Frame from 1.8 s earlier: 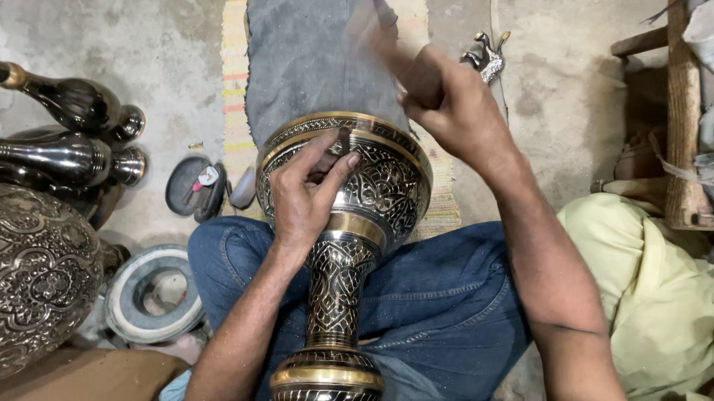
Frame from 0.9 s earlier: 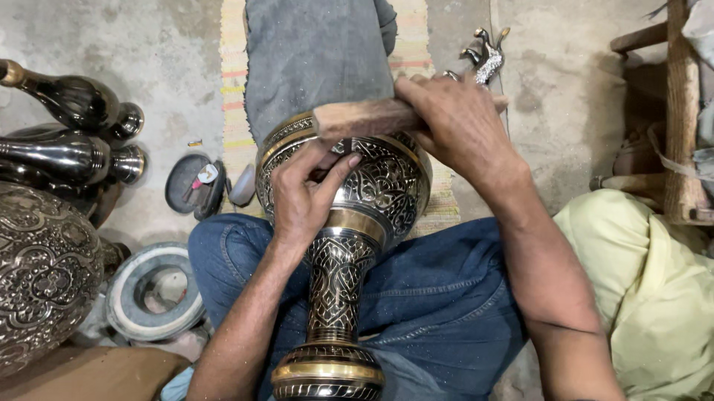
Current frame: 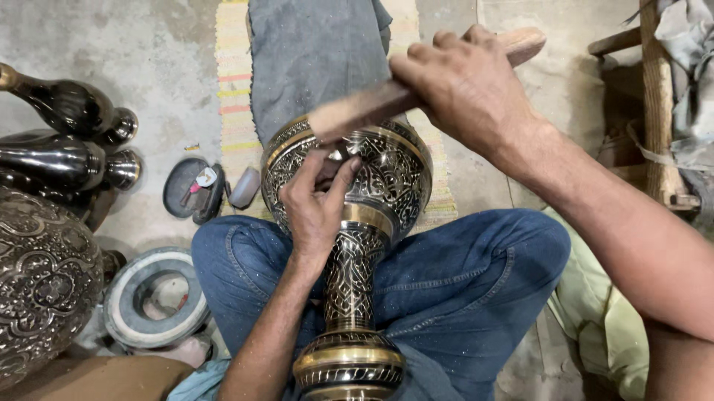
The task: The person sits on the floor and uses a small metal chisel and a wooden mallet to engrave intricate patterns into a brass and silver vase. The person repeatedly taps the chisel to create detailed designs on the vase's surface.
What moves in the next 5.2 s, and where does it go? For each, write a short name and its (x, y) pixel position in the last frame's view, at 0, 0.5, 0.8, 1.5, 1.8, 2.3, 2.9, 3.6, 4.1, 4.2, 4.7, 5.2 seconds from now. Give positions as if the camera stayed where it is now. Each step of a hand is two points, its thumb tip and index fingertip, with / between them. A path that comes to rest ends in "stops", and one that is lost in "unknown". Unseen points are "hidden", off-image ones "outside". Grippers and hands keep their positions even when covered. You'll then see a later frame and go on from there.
wooden mallet stick: (424, 87) (428, 97) (410, 85) (424, 109) (445, 90) (409, 101) (416, 116) (415, 117) (418, 120) (414, 89) (454, 77) (407, 95)
left hand: (352, 162)/(341, 147) (352, 164)/(337, 143) (349, 163)/(338, 143) (352, 169)/(342, 155) (351, 170)/(339, 157) (352, 170)/(338, 148) (351, 172)/(341, 153) (350, 178)/(340, 157) stops
right hand: (412, 85)/(410, 71) (415, 99)/(411, 75) (416, 110)/(418, 78) (416, 119)/(424, 91) (424, 89)/(427, 72) (417, 109)/(427, 84) (418, 128)/(425, 104) (419, 121)/(434, 99) (421, 122)/(432, 104) (418, 129)/(430, 104) (419, 123)/(425, 109) (427, 123)/(434, 103)

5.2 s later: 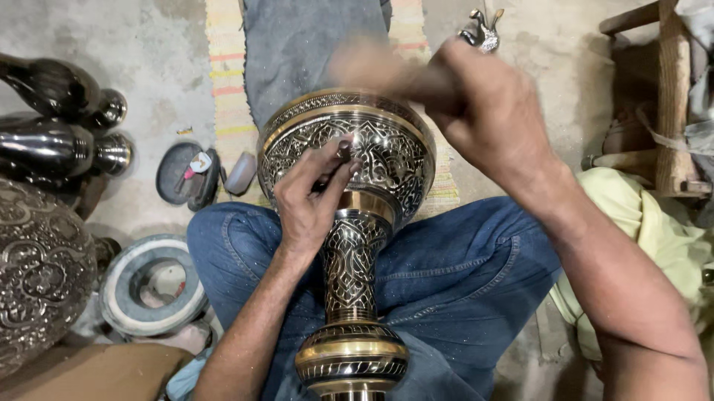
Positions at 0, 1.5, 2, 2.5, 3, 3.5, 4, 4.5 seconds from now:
wooden mallet stick: (413, 80) (405, 108) (451, 153) (395, 92) (421, 84) (410, 80) (418, 86) (409, 102)
small metal chisel: (344, 151) (347, 150) (294, 174) (270, 195) (328, 123) (384, 103) (379, 107) (378, 116)
left hand: (352, 167)/(344, 143) (347, 168)/(345, 150) (302, 178)/(287, 152) (277, 195)/(258, 178) (346, 131)/(333, 102) (386, 123)/(380, 93) (382, 127)/(377, 100) (383, 129)/(381, 102)
right hand: (434, 110)/(441, 88) (432, 134)/(432, 105) (419, 145)/(427, 142) (373, 112)/(404, 91) (405, 109)/(433, 90) (416, 109)/(418, 66) (431, 101)/(431, 71) (419, 105)/(429, 89)

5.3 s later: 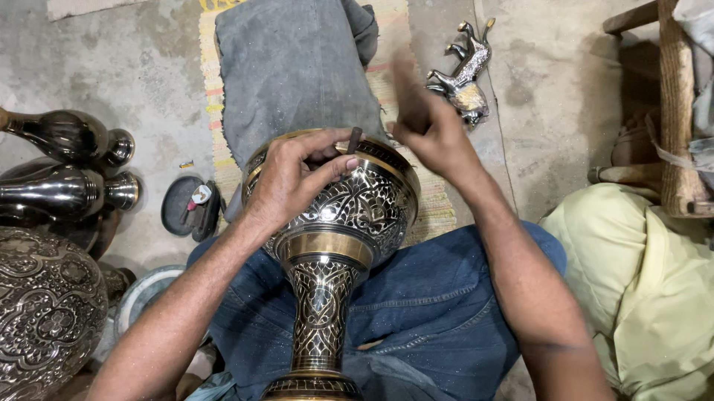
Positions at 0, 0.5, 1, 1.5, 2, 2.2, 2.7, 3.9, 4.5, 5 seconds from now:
wooden mallet stick: (411, 100) (391, 121) (424, 105) (441, 70) (438, 94) (398, 120) (403, 92) (379, 67) (372, 97) (394, 51)
small metal chisel: (353, 145) (351, 150) (355, 146) (355, 143) (359, 143) (356, 144) (330, 125) stops
left hand: (355, 166)/(353, 140) (355, 165)/(350, 148) (354, 166)/(356, 136) (355, 164)/(356, 135) (358, 163)/(358, 133) (358, 164)/(359, 133) (336, 145)/(337, 116) (338, 149)/(328, 120) (338, 152)/(329, 128) (335, 148)/(326, 126)
right hand: (398, 131)/(406, 111) (400, 123)/(408, 118) (399, 117)/(411, 110) (410, 116)/(421, 106) (428, 95)/(438, 92) (414, 126)/(421, 111) (407, 110)/(420, 97) (393, 104)/(391, 79) (396, 117)/(381, 83) (386, 105)/(384, 78)

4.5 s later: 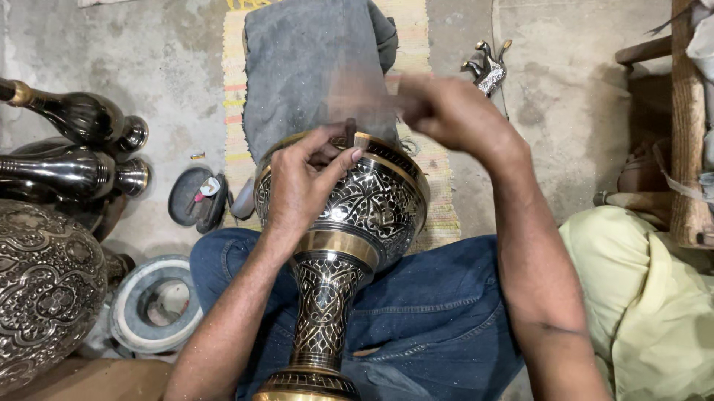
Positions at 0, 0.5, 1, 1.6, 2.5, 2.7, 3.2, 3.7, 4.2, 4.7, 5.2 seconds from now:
wooden mallet stick: (390, 102) (416, 59) (391, 111) (399, 94) (399, 63) (404, 61) (380, 111) (383, 79) (383, 89) (394, 72) (387, 91)
right hand: (413, 123)/(400, 90) (404, 112)/(404, 85) (408, 119)/(398, 89) (409, 104)/(411, 83) (402, 109)/(399, 87) (400, 117)/(397, 91) (393, 122)/(383, 89) (386, 124)/(382, 88) (394, 104)/(390, 79) (401, 118)/(399, 82) (410, 117)/(400, 85)

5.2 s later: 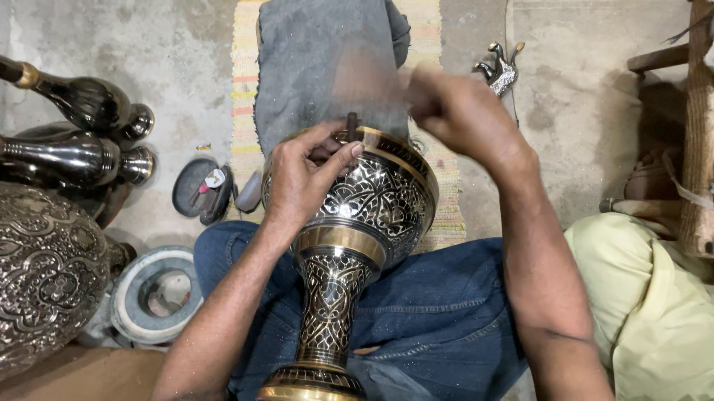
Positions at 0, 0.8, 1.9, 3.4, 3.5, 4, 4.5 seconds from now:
wooden mallet stick: (399, 89) (405, 69) (406, 114) (416, 80) (402, 110) (402, 79) (414, 62)
small metal chisel: (351, 131) (355, 132) (367, 136) (368, 132) (364, 135) (353, 123) (347, 118)
left hand: (356, 150)/(349, 127) (357, 150)/(351, 123) (370, 150)/(367, 125) (368, 151)/(365, 128) (367, 146)/(363, 130) (359, 140)/(352, 114) (357, 135)/(345, 116)
right hand: (421, 116)/(413, 84) (409, 119)/(407, 79) (415, 119)/(421, 100) (415, 128)/(416, 104) (419, 125)/(417, 104) (413, 96)/(414, 74) (422, 66)/(414, 45)

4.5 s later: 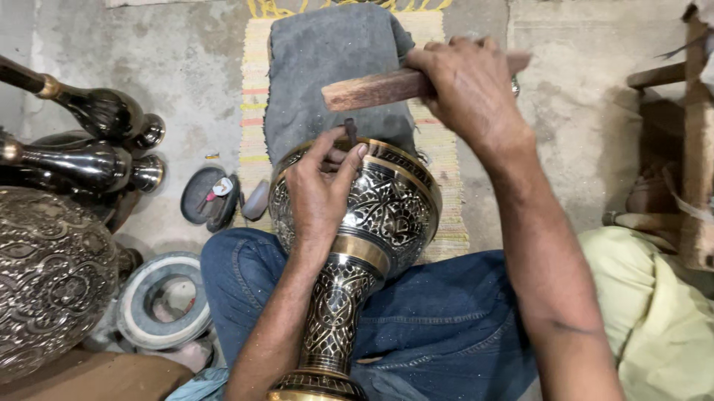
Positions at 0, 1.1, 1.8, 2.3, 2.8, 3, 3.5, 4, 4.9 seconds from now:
wooden mallet stick: (418, 82) (393, 77) (402, 76) (398, 113) (401, 102) (432, 73) (413, 76) (394, 94) (418, 76)
small metal chisel: (351, 136) (355, 138) (357, 140) (359, 143) (364, 140) (362, 140) (363, 141) (365, 139) (368, 137)
left hand: (360, 152)/(349, 134) (362, 155)/(353, 136) (364, 156)/(350, 135) (363, 156)/(351, 140) (366, 154)/(364, 131) (367, 154)/(366, 132) (368, 153)/(364, 139) (370, 153)/(368, 133) (372, 152)/(369, 132)
right hand: (425, 87)/(418, 66) (396, 118)/(392, 87) (406, 122)/(398, 91) (411, 125)/(400, 96) (411, 119)/(409, 96) (402, 97)/(410, 86) (399, 121)/(391, 82) (403, 124)/(400, 101) (407, 117)/(397, 82)

